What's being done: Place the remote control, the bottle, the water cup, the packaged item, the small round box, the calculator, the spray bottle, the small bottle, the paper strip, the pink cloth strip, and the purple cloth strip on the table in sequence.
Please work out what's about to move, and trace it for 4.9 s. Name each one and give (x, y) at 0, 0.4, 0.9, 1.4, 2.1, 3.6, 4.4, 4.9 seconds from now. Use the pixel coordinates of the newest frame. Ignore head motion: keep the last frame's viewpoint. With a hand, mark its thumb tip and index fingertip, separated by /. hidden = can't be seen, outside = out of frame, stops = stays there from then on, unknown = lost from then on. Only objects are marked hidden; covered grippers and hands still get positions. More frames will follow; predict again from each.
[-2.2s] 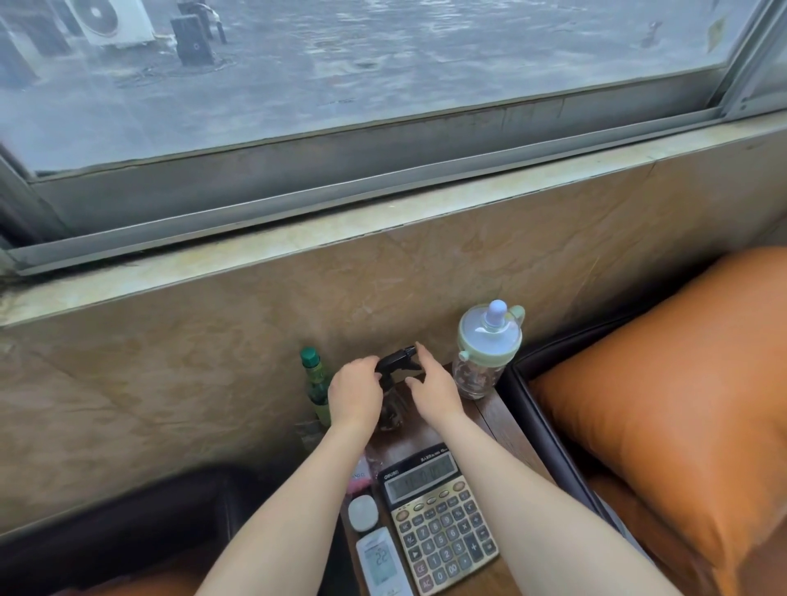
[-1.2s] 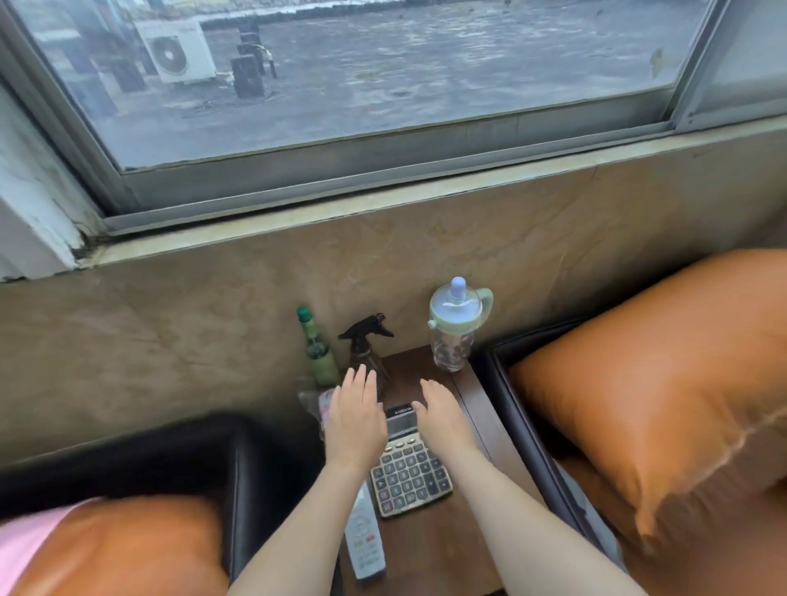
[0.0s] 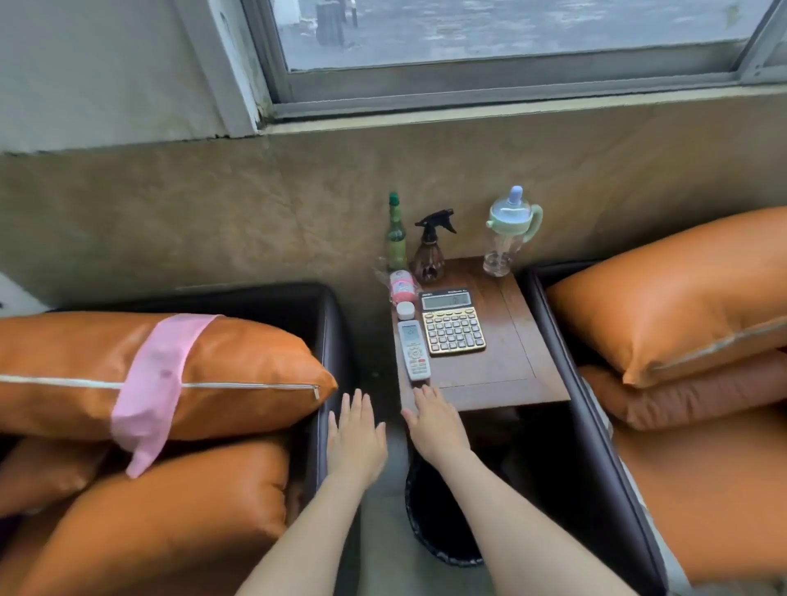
small red packet: hidden hidden hidden hidden hidden (407, 469) (465, 534) (465, 534)
left hand: (378, 416)/(361, 386) (284, 505)/(271, 468) (257, 522)/(265, 480) (223, 526)/(246, 511) (208, 569)/(233, 531) (381, 483)/(392, 463) (406, 450)/(386, 426) (290, 463)/(279, 440)
right hand: (404, 403)/(414, 384) (342, 462)/(354, 436) (272, 514)/(282, 478) (278, 509)/(288, 478) (296, 524)/(297, 487) (404, 451)/(398, 450) (473, 465)/(487, 446) (346, 453)/(361, 424)

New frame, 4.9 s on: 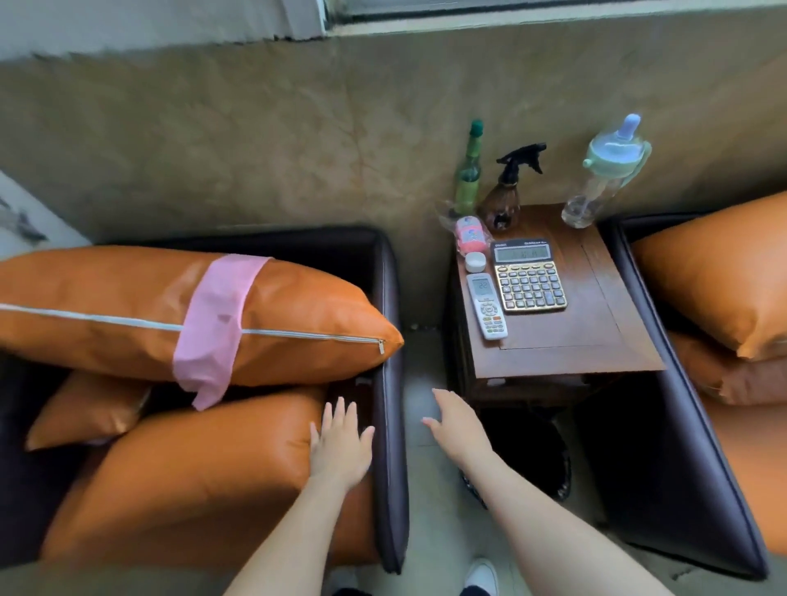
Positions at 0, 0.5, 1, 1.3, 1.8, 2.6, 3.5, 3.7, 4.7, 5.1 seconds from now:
crumpled white paper scrap: (361, 384) (361, 384) (361, 384) hidden hidden (339, 449) (551, 469) (539, 461) hidden hidden
medium orange cushion: (197, 473) (197, 473) (202, 470) (206, 472) (211, 469) (212, 471) (236, 453) stops
left hand: (367, 420)/(350, 395) (282, 417)/(277, 394) (314, 416)/(317, 392) (322, 411)/(319, 387) (307, 432)/(312, 406) (308, 449)/(308, 419) (463, 440)/(466, 443) (478, 414)/(480, 418) (174, 341)/(165, 277) (89, 341)/(71, 274)
right hand: (424, 413)/(436, 383) (338, 426)/(348, 399) (347, 407)/(353, 383) (354, 390)/(357, 389) (357, 429)/(359, 410) (343, 451)/(340, 455) (553, 469)/(553, 469) (554, 464)/(557, 486) (218, 328)/(239, 280) (176, 348)/(181, 290)

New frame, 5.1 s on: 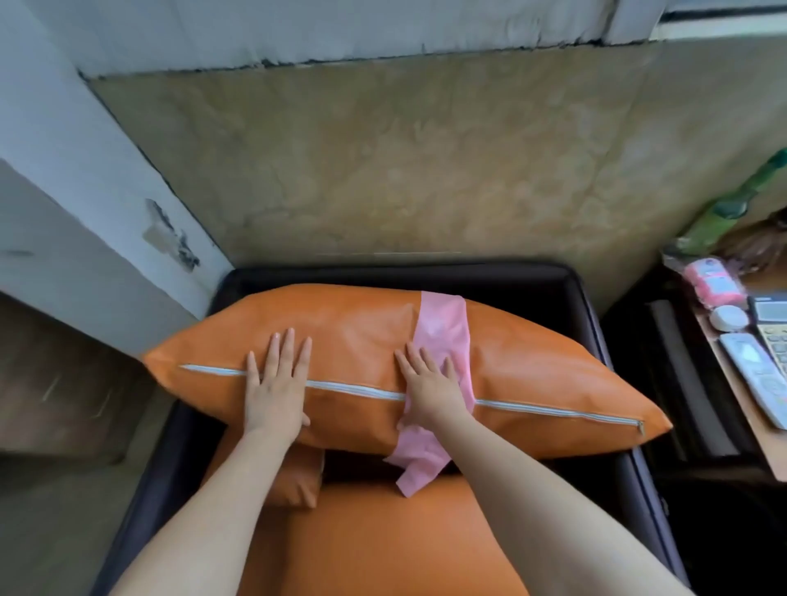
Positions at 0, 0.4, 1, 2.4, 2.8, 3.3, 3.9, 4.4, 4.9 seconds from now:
large orange zippered cushion: (387, 372) (387, 376) (407, 429) (424, 397) (409, 397) (393, 406) (406, 364) stops
small white mist bottle: hidden hidden (267, 305) (247, 303) (250, 300) (255, 295) (456, 244) outside outside
left hand: (310, 409)/(302, 331) (289, 437)/(310, 412) (344, 380)/(332, 376) (271, 335)/(251, 338) (245, 350)/(247, 350) (262, 328)/(234, 313) (464, 290)/(450, 276) outside outside
right hand: (399, 418)/(398, 344) (441, 331)/(448, 305) (365, 371)/(370, 347) (257, 308)/(262, 300) (262, 304)/(261, 304) (286, 281)/(282, 282) (463, 227)/(456, 205) outside outside

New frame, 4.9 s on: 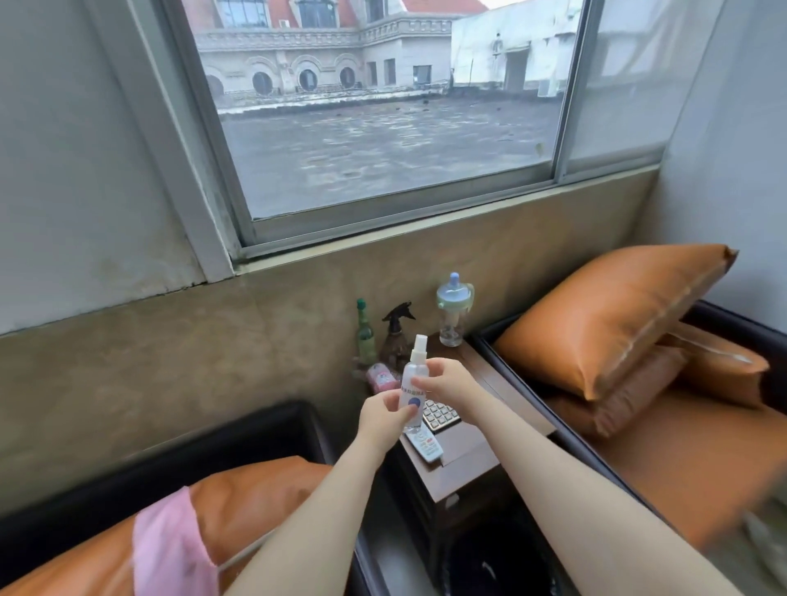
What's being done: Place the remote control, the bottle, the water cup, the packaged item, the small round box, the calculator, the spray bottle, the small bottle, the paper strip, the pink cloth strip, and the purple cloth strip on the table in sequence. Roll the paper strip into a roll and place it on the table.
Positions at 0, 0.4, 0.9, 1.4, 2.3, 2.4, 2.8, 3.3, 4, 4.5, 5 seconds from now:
small white mist bottle: (414, 381) (489, 348) (467, 338) (434, 326) (421, 330) (420, 330) (411, 330) stops
left hand: (416, 405)/(419, 396) (486, 370)/(491, 366) (463, 366)/(455, 357) (443, 394)/(428, 374) (440, 406)/(430, 370) (440, 406)/(430, 369) (440, 406)/(430, 369) (441, 401)/(421, 368) (531, 373)/(504, 361) (595, 398)/(567, 378) (634, 436)/(606, 413)
right hand: (410, 380)/(407, 371) (472, 373)/(469, 361) (459, 361)/(459, 354) (435, 342)/(434, 335) (422, 341)/(422, 335) (420, 340)/(421, 334) (414, 339)/(413, 334) (439, 354)/(437, 348) (536, 372)/(529, 361) (602, 399)/(595, 389) (641, 459)/(641, 453)

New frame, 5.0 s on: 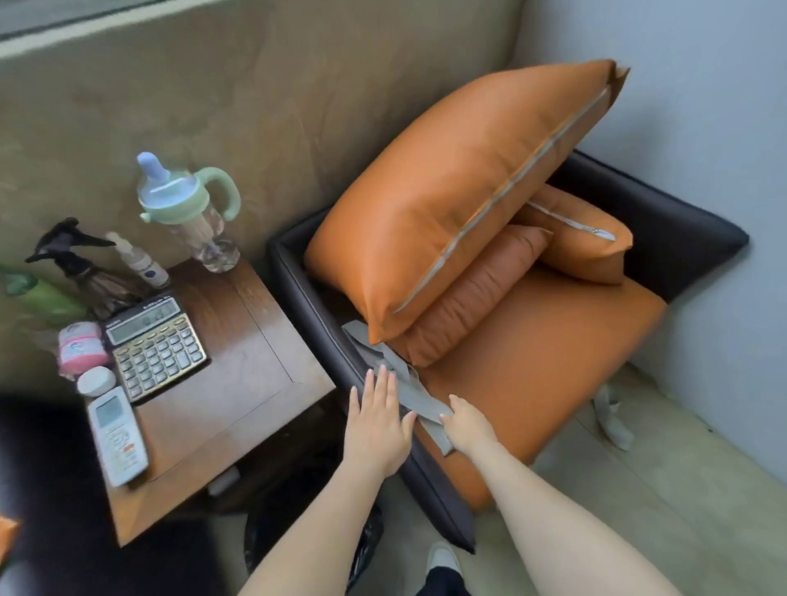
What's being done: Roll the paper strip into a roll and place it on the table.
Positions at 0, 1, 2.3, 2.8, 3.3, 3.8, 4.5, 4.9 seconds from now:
long white paper strip: (403, 383) (403, 383) outside outside outside outside outside outside
left hand: (413, 401)/(389, 364) (392, 401)/(375, 368) outside outside outside outside unknown
right hand: (441, 409)/(451, 393) (432, 431)/(433, 433) (60, 391)/(76, 402) unknown

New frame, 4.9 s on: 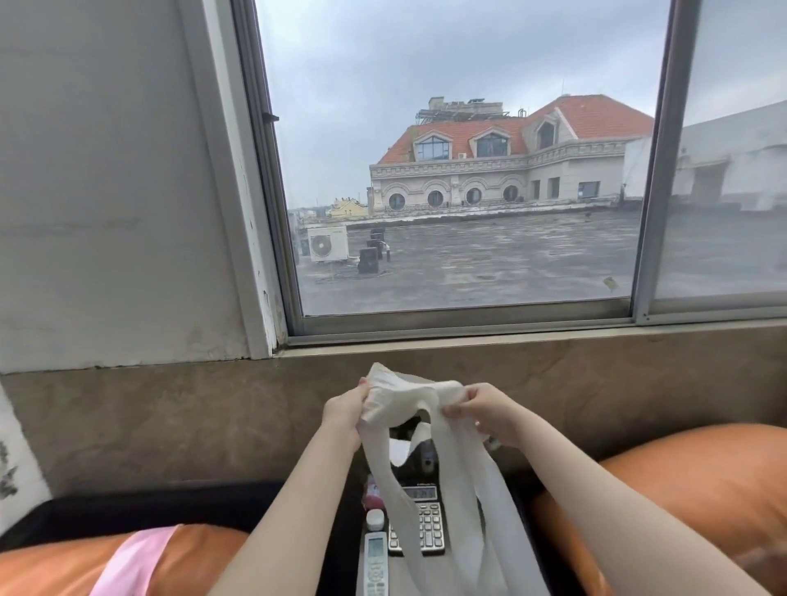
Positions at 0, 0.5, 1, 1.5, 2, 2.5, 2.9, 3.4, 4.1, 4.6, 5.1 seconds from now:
long white paper strip: (437, 436) (429, 433) (430, 438) (397, 396) (447, 392) (476, 400) (432, 375) (408, 382) (371, 379) (419, 380) (383, 336)
left hand: (369, 380)/(375, 393) (398, 366)/(420, 367) (417, 389)/(413, 392) (344, 359)/(336, 369) (433, 343)/(447, 354) (474, 351)/(471, 352) (412, 325)/(417, 323) (375, 333)/(396, 344) (358, 344)/(351, 344) (412, 332)/(411, 325) (366, 300)/(363, 294)
right hand: (441, 416)/(446, 415) (399, 363)/(406, 360) (421, 373)/(426, 361) (513, 447)/(510, 446) (417, 321)/(427, 324) (448, 331)/(454, 341) (473, 441)/(469, 439) (400, 316)/(388, 308) (429, 417)/(424, 417) (384, 300)/(386, 294) (442, 436)/(445, 433)

